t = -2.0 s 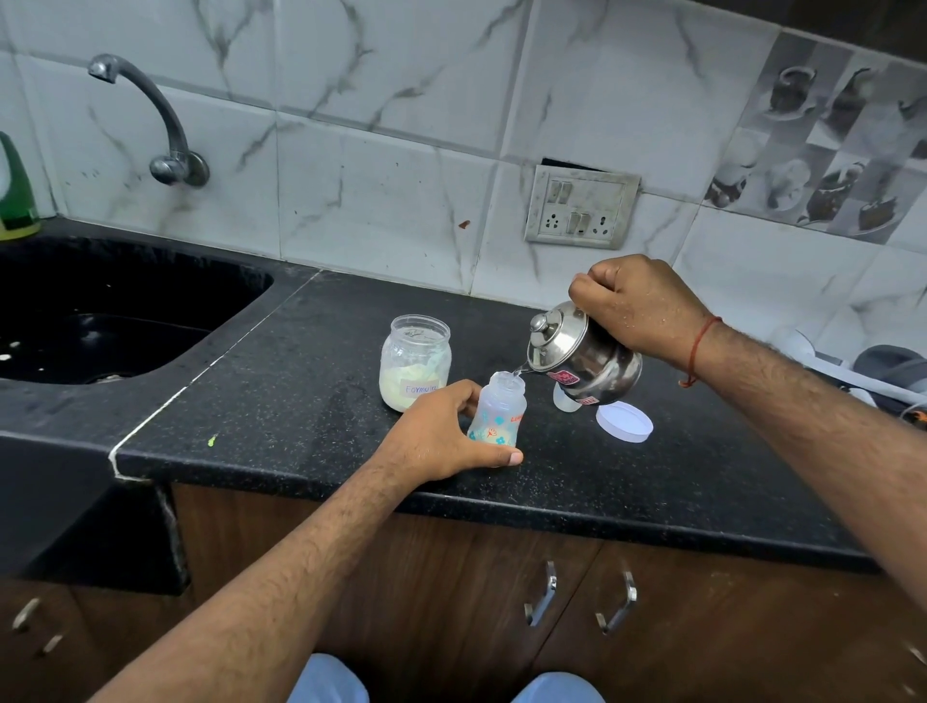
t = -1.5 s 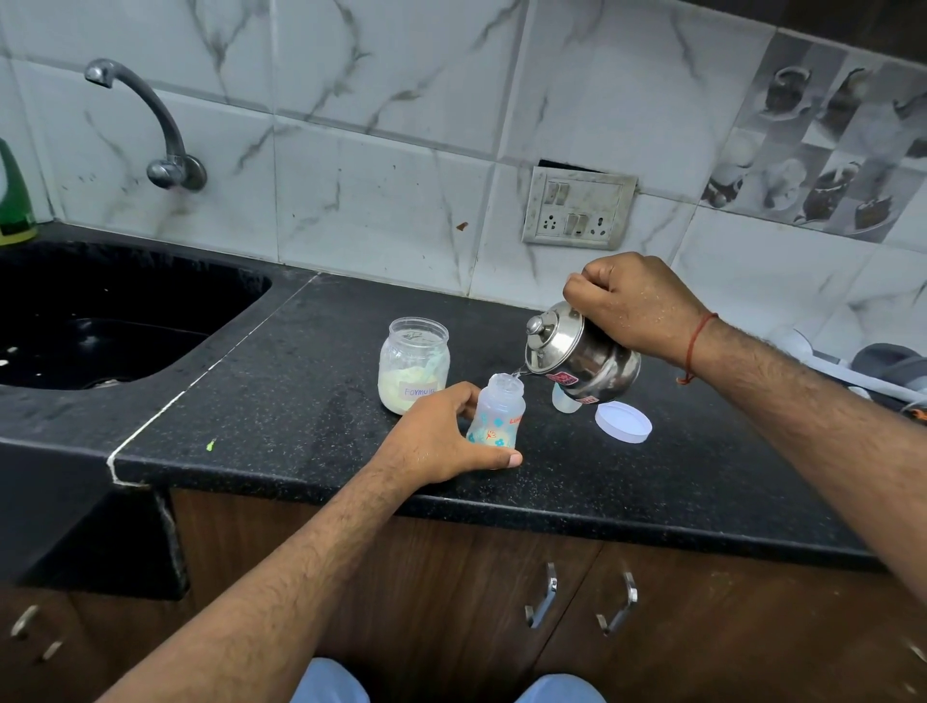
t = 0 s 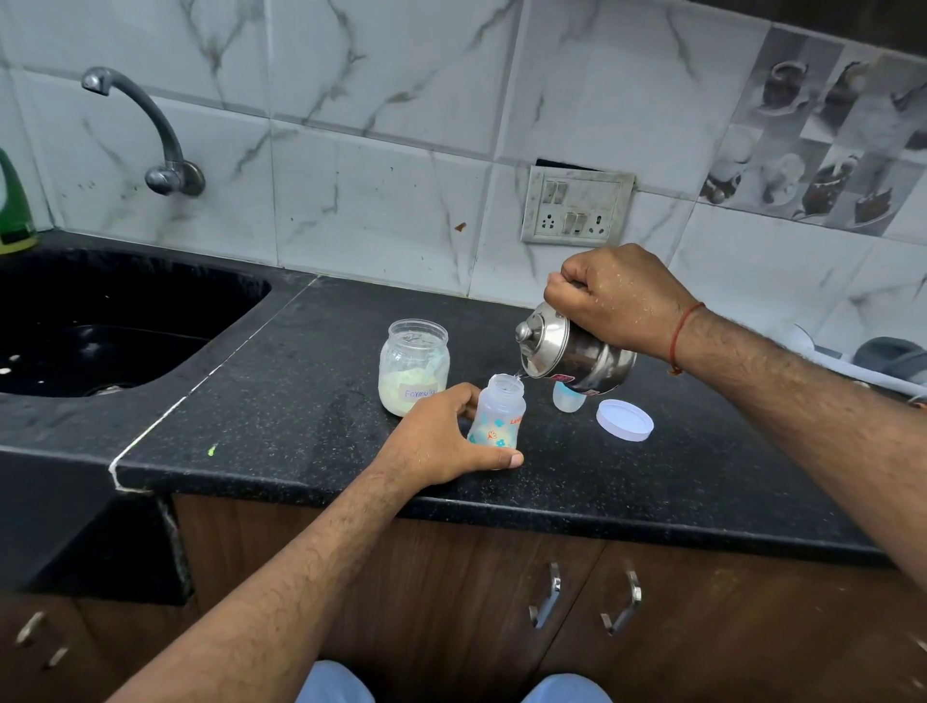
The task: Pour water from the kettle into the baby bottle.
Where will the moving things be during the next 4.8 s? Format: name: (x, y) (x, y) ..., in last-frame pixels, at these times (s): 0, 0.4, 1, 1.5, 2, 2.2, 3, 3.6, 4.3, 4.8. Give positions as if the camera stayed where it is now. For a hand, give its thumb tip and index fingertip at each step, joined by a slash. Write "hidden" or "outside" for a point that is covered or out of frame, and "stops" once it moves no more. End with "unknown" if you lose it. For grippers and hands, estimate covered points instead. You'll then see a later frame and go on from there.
small steel kettle: (578, 349) (572, 350) (570, 350) (567, 351) (567, 352) (566, 352) (562, 351) (555, 352) stops
right hand: (555, 278)/(595, 304) (548, 277)/(590, 302) (544, 278)/(584, 302) (539, 276)/(580, 302) (534, 278)/(576, 302) (533, 276)/(575, 300) (526, 274)/(563, 298) (516, 280)/(558, 300) (501, 284)/(545, 302) (498, 287)/(533, 304)

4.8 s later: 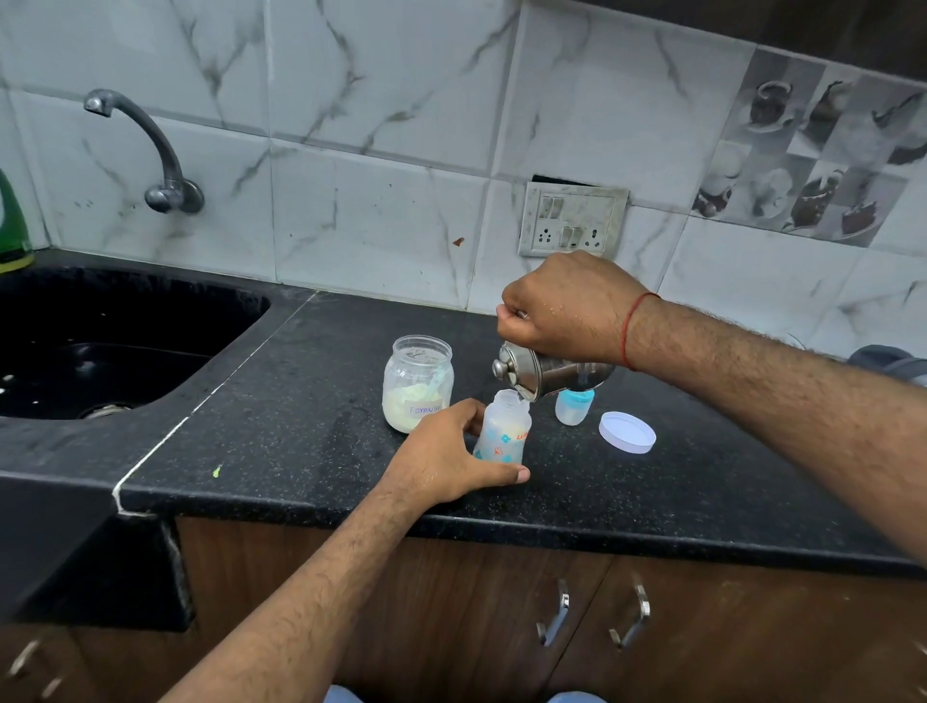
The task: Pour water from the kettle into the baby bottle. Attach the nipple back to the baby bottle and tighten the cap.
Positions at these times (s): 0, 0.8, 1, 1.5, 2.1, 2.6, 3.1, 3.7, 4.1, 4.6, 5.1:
small steel kettle: (555, 370) (516, 363) (509, 364) (510, 365) (560, 365) (597, 386) (562, 355) (518, 373) stops
right hand: (504, 304)/(538, 321) (484, 302)/(527, 312) (484, 305)/(524, 315) (480, 311)/(510, 320) (536, 301)/(579, 317) (597, 322)/(623, 344) (593, 319)/(579, 341) (551, 348)/(533, 372) (548, 349)/(550, 347) (561, 406)/(589, 394) (548, 415)/(563, 373)

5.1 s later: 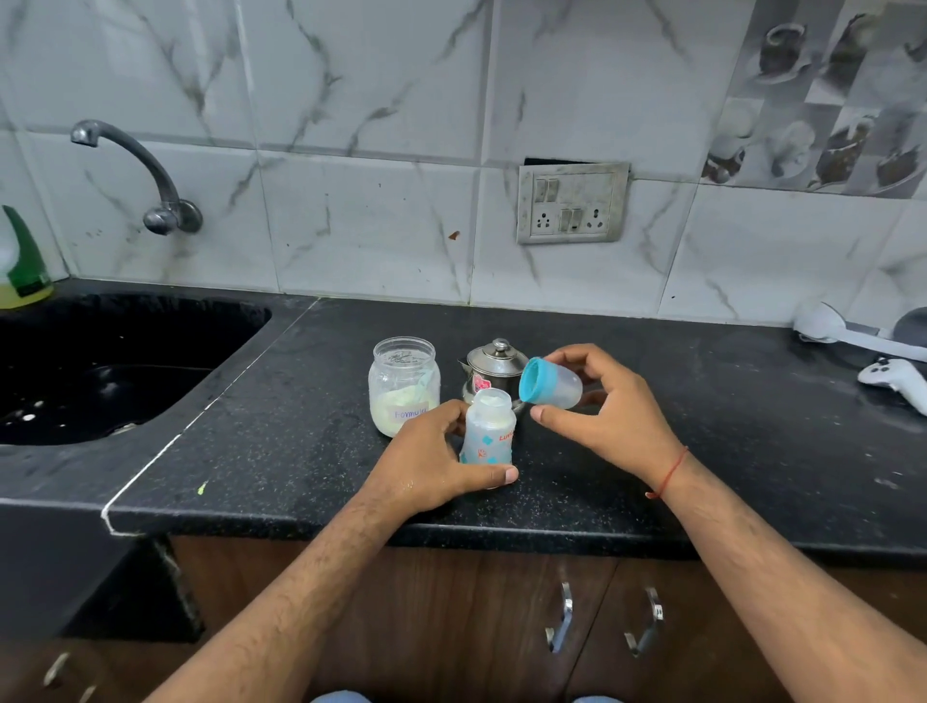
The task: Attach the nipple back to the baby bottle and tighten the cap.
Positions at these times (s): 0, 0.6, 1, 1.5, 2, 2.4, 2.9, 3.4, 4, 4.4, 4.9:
blue nipple ring with clear cap: (550, 384) (492, 384) (491, 385) (500, 388) stops
left hand: (517, 474)/(484, 424) (514, 472)/(480, 425) (503, 464)/(489, 426) (497, 462)/(486, 425) (505, 458)/(490, 420) (506, 459)/(490, 420) (495, 456)/(488, 424) (500, 460)/(491, 427) (519, 454)/(494, 420) (514, 459)/(497, 429) (514, 465)/(492, 438)
right hand: (536, 412)/(549, 366) (492, 414)/(501, 355) (492, 413)/(501, 366) (508, 409)/(510, 363) (497, 416)/(508, 362) (506, 412)/(510, 359) (503, 415)/(503, 366) (499, 418)/(499, 377) (496, 415)/(502, 374) (496, 417)/(501, 375) (491, 422)/(499, 376)

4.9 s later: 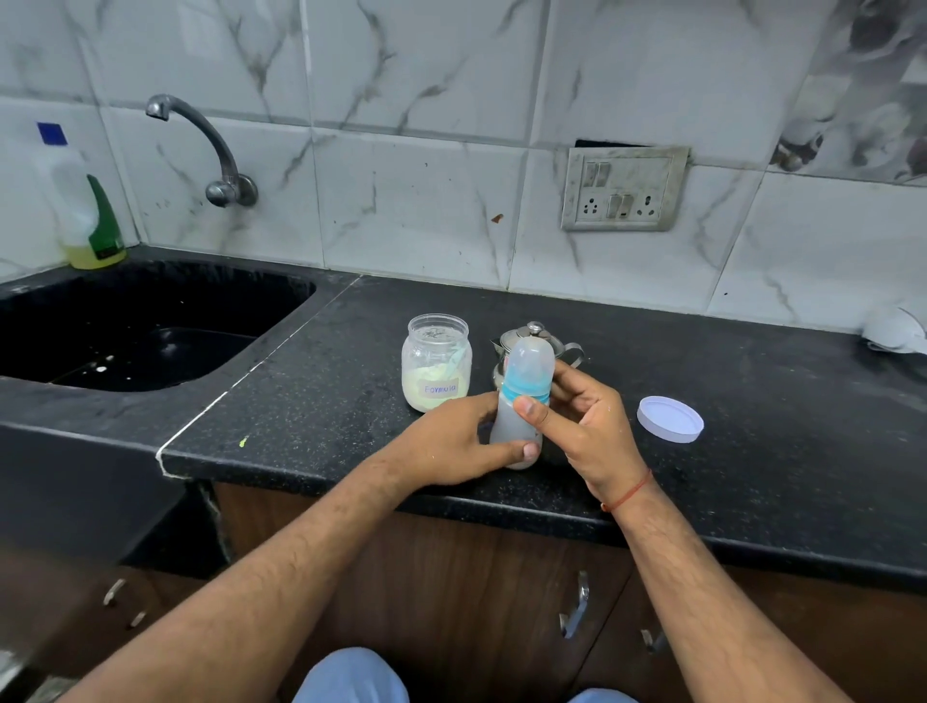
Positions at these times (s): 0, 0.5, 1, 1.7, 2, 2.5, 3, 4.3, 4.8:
patterned baby bottle: (517, 428) (516, 427) (517, 422) (678, 331) (568, 400) (567, 395) (602, 351) (536, 411) (574, 378)
blue nipple ring with clear cap: (529, 371) (526, 372) (527, 376) (768, 339) (613, 344) (625, 347) (678, 338) (581, 359) (634, 326)
left hand: (539, 447)/(519, 420) (551, 448)/(512, 418) (538, 455)/(519, 423) (535, 470)/(523, 396) (534, 472)/(527, 395) (532, 469)/(525, 394) (533, 469)/(526, 397) (537, 468)/(528, 412) (536, 474)/(523, 400)
right hand: (518, 402)/(531, 359) (519, 411)/(559, 323) (493, 423)/(519, 331) (652, 335)/(721, 321) (585, 352)/(642, 306) (589, 350)/(647, 319) (607, 342)/(667, 324) (527, 400)/(597, 323) (587, 347)/(662, 296)

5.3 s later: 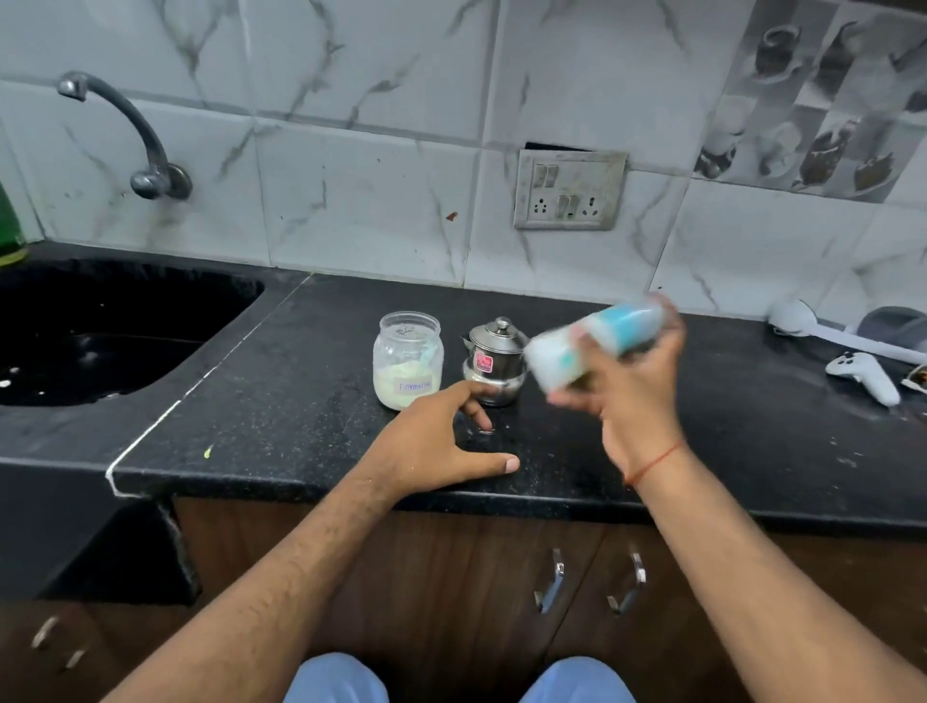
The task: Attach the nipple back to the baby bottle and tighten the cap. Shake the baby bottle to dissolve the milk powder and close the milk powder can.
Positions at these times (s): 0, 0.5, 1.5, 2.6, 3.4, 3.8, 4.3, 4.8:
patterned baby bottle: (562, 357) (570, 345) (582, 329) (596, 385) (578, 380) stops
blue nipple ring with clear cap: (630, 325) (644, 324) (657, 317) (611, 337) (592, 335) stops
clear milk powder jar: (408, 361) (408, 361) (408, 361) (408, 361) (408, 361) (406, 359) (472, 392) (481, 397)
pale lavender jar lid: (629, 400) (629, 400) (629, 400) (629, 400) (629, 400) (643, 401) (615, 430) (507, 332)
left hand: (517, 460)/(497, 393) (517, 460)/(499, 392) (516, 460)/(498, 393) (516, 457)/(499, 392) (462, 384)/(422, 364) (440, 385)/(363, 326) (499, 434)/(465, 374) (502, 449)/(466, 373)
right hand: (578, 333)/(638, 304) (572, 327)/(630, 307) (576, 316)/(634, 297) (577, 370)/(612, 313) (616, 401)/(682, 348) (621, 406)/(656, 369) (600, 462)/(621, 381) (514, 362)/(497, 290)

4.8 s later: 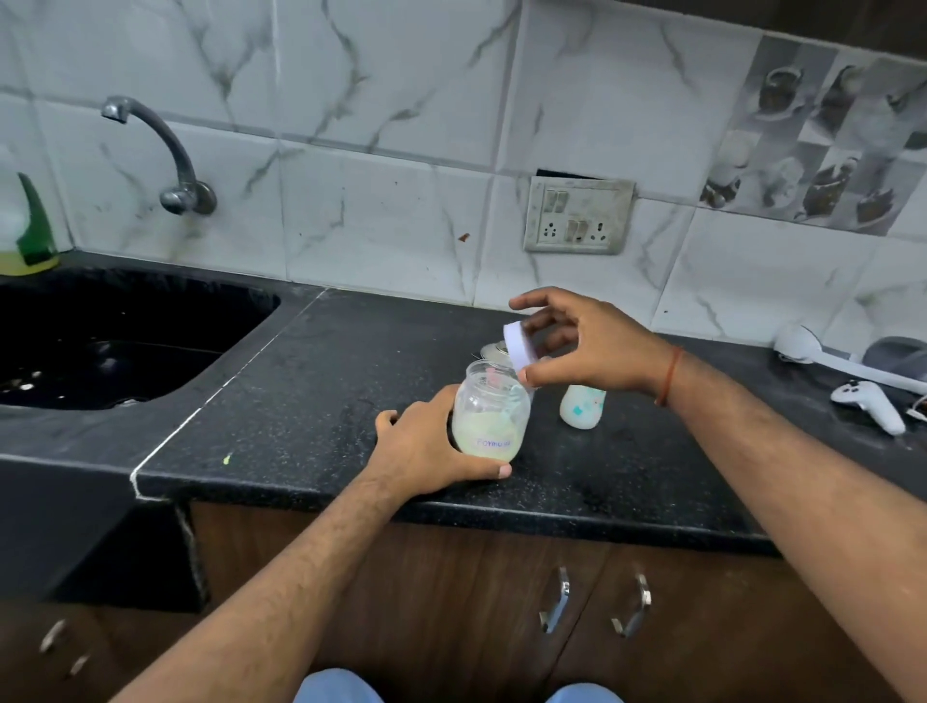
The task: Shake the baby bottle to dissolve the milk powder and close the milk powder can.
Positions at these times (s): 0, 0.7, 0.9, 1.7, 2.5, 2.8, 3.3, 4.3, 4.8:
clear milk powder jar: (491, 415) (492, 418) (492, 417) (490, 415) (418, 381) (423, 367) (428, 364) stops
pale lavender jar lid: (520, 352) (498, 378) (498, 378) (497, 378) (422, 345) (427, 333) (432, 330) stops
left hand: (511, 465)/(477, 391) (509, 462)/(475, 401) (509, 460)/(476, 397) (504, 456)/(474, 400) (438, 416)/(395, 368) (440, 399)/(395, 356) (439, 397)/(400, 355) (453, 417)/(379, 388) (626, 474)/(587, 483)
right hand: (525, 381)/(510, 311) (465, 379)/(519, 370) (478, 331)/(545, 348) (496, 398)/(468, 356) (531, 363)/(524, 327) (516, 383)/(502, 331) (556, 370)/(582, 322) (604, 389)/(638, 357) (614, 389)/(629, 365)

